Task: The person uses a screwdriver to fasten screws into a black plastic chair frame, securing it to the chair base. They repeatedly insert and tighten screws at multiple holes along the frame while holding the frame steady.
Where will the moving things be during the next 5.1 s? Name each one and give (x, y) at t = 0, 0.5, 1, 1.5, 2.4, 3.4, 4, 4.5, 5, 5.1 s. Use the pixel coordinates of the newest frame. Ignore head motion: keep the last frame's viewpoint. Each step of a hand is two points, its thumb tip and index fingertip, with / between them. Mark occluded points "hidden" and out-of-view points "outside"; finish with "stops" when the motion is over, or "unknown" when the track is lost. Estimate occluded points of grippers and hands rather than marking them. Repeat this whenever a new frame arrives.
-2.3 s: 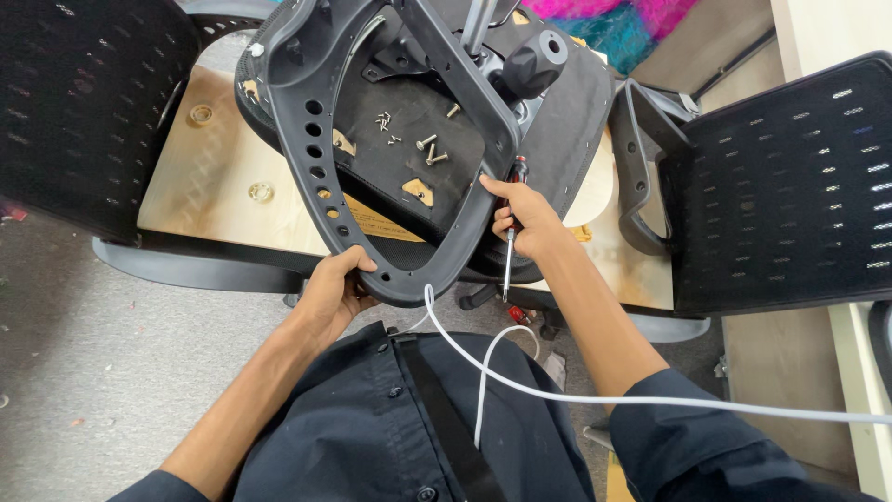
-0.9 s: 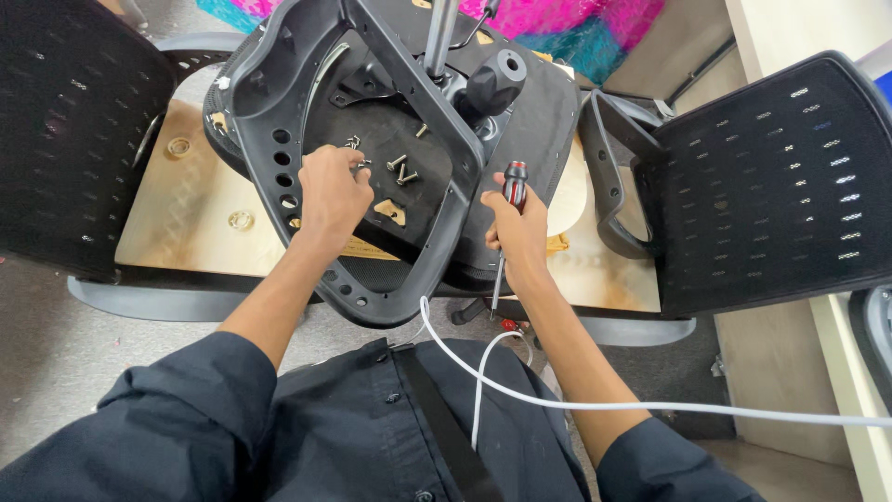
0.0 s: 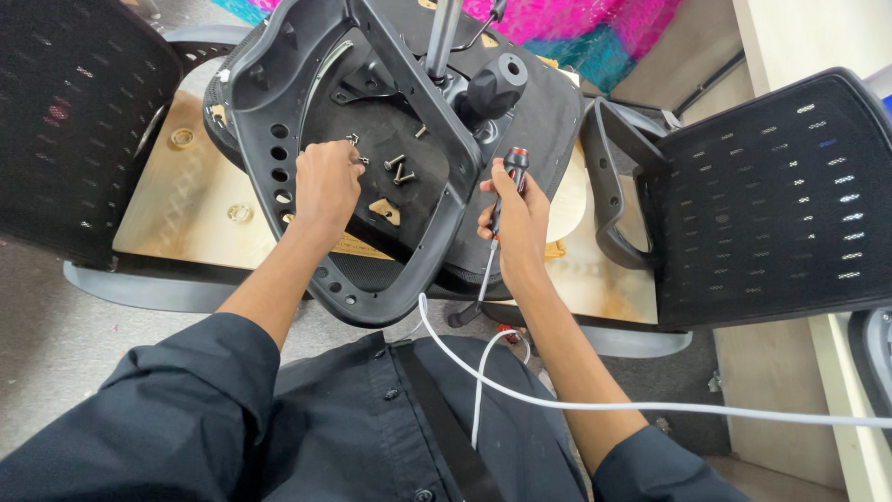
red and black screwdriver: (500, 213) (502, 213) (509, 212) (508, 210) (512, 174) (507, 172) (512, 175) (528, 141) (493, 132) (492, 131)
small metal screw: hidden hidden hidden hidden (412, 197) (406, 194) (409, 187) (445, 176) (439, 200) (439, 201)
left hand: (358, 165)/(356, 158) (367, 160)/(369, 154) (365, 152)/(364, 154) (367, 152)/(367, 148) (382, 171)/(391, 200) (397, 194)/(407, 204) (398, 184)/(414, 194) (431, 210)/(413, 192) (441, 214)/(432, 202) (443, 214)/(432, 201)
right hand: (500, 163)/(492, 180) (503, 164)/(493, 177) (517, 167)/(506, 160) (516, 166)/(505, 159) (563, 149)/(545, 149) (559, 150)/(541, 143) (561, 163)/(548, 145) (558, 121)/(557, 105) (484, 118)/(495, 102) (481, 119)/(492, 103)

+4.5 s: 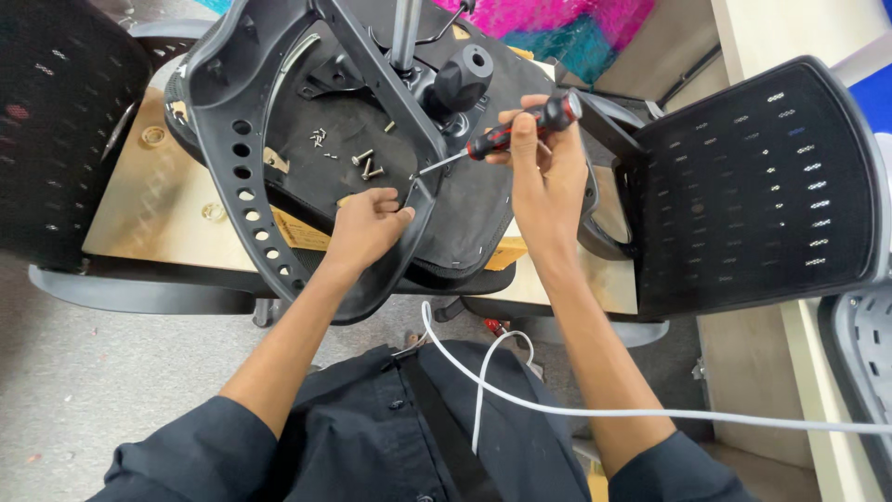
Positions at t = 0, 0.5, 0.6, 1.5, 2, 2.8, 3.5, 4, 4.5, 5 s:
red and black screwdriver: (496, 139) (461, 131) (460, 130) (460, 133) (453, 128) (448, 124) (453, 125) (453, 125) (459, 126) (452, 126)
small metal screw: (414, 176) (417, 200) stops
left hand: (408, 209)/(391, 192) (419, 214)/(411, 202) stops
right hand: (525, 118)/(525, 103) (451, 117)/(463, 100) (448, 118)/(460, 101) (447, 124)/(461, 106) (444, 138)/(448, 91) (439, 137)/(438, 101) (445, 132)/(448, 98) (433, 138)/(456, 107) (450, 138)/(467, 116) (436, 133)/(457, 110)

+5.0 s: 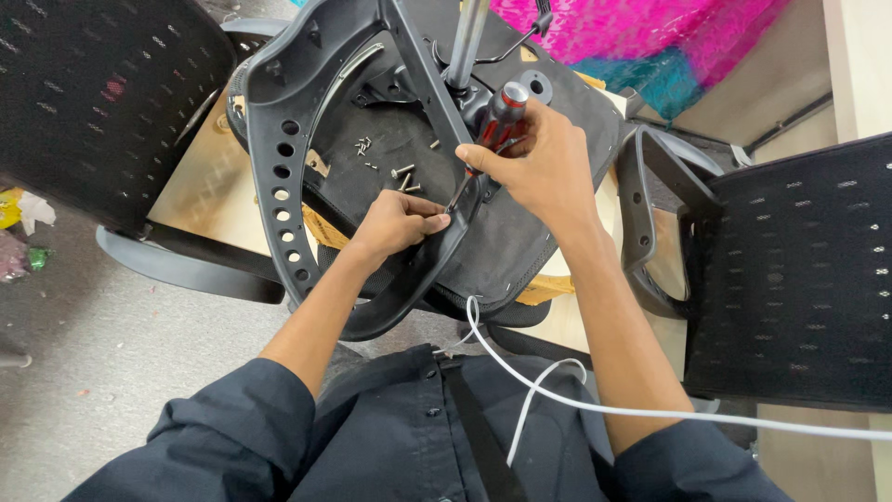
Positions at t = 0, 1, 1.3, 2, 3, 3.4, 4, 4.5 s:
right hand: (464, 152)/(491, 131) (460, 153)/(480, 128) (463, 171)/(479, 142) (459, 168)/(482, 134) (454, 161)/(477, 134) (462, 170)/(477, 142) (471, 170)/(481, 123) (460, 163)/(496, 146)

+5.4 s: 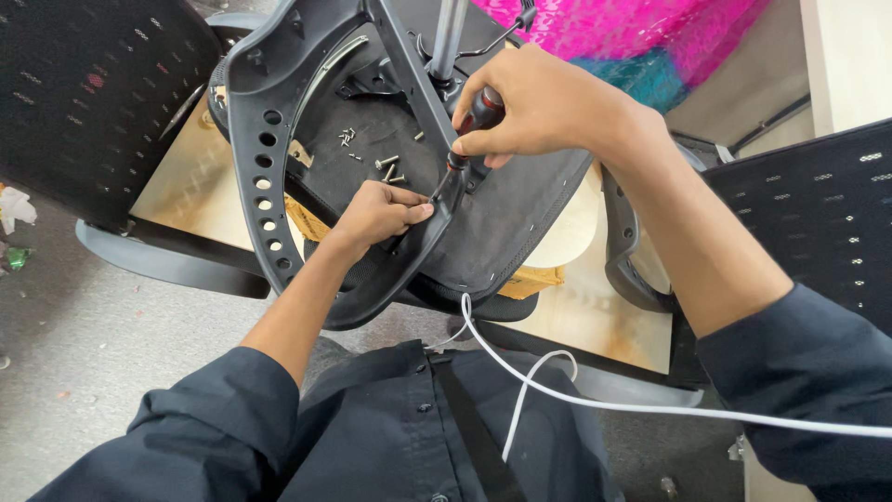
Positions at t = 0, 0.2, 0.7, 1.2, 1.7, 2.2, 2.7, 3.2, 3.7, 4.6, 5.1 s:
right hand: (462, 150)/(464, 131) (454, 143)/(477, 139) (460, 143)/(466, 111) (477, 155)/(475, 147) (476, 161)/(459, 129) (465, 156)/(485, 160) (460, 173)/(457, 115) (473, 162)/(477, 147) (454, 150)/(482, 137) (460, 119)/(498, 151) (460, 167)/(466, 153)

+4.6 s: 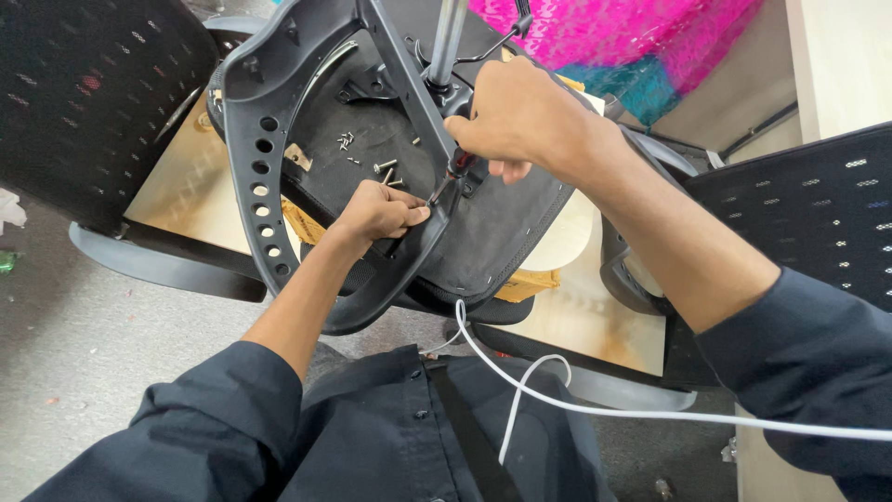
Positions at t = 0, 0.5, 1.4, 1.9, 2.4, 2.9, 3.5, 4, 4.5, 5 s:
right hand: (462, 122)/(498, 154) (462, 169)/(467, 156) (469, 164)/(449, 145) (457, 153)/(460, 157) (463, 170)/(442, 151) (454, 157)/(462, 154) (458, 172)/(442, 146) (454, 157)/(463, 155) (471, 166)/(449, 151) (460, 163)/(467, 140)

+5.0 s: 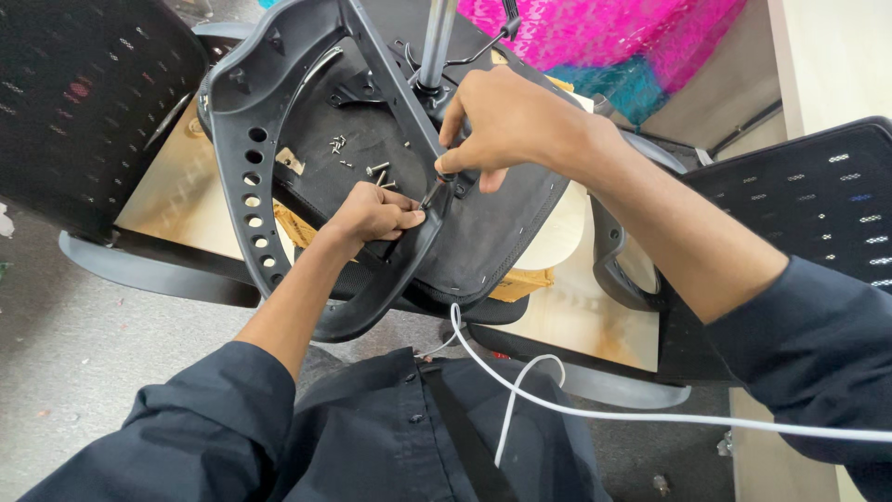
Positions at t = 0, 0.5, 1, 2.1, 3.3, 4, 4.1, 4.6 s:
right hand: (454, 166)/(462, 142) (463, 174)/(448, 151) (423, 165)/(484, 164) (457, 173)/(437, 147) (428, 157)/(444, 141) (444, 172)/(449, 161) (443, 171)/(445, 153) (446, 177)/(425, 148)

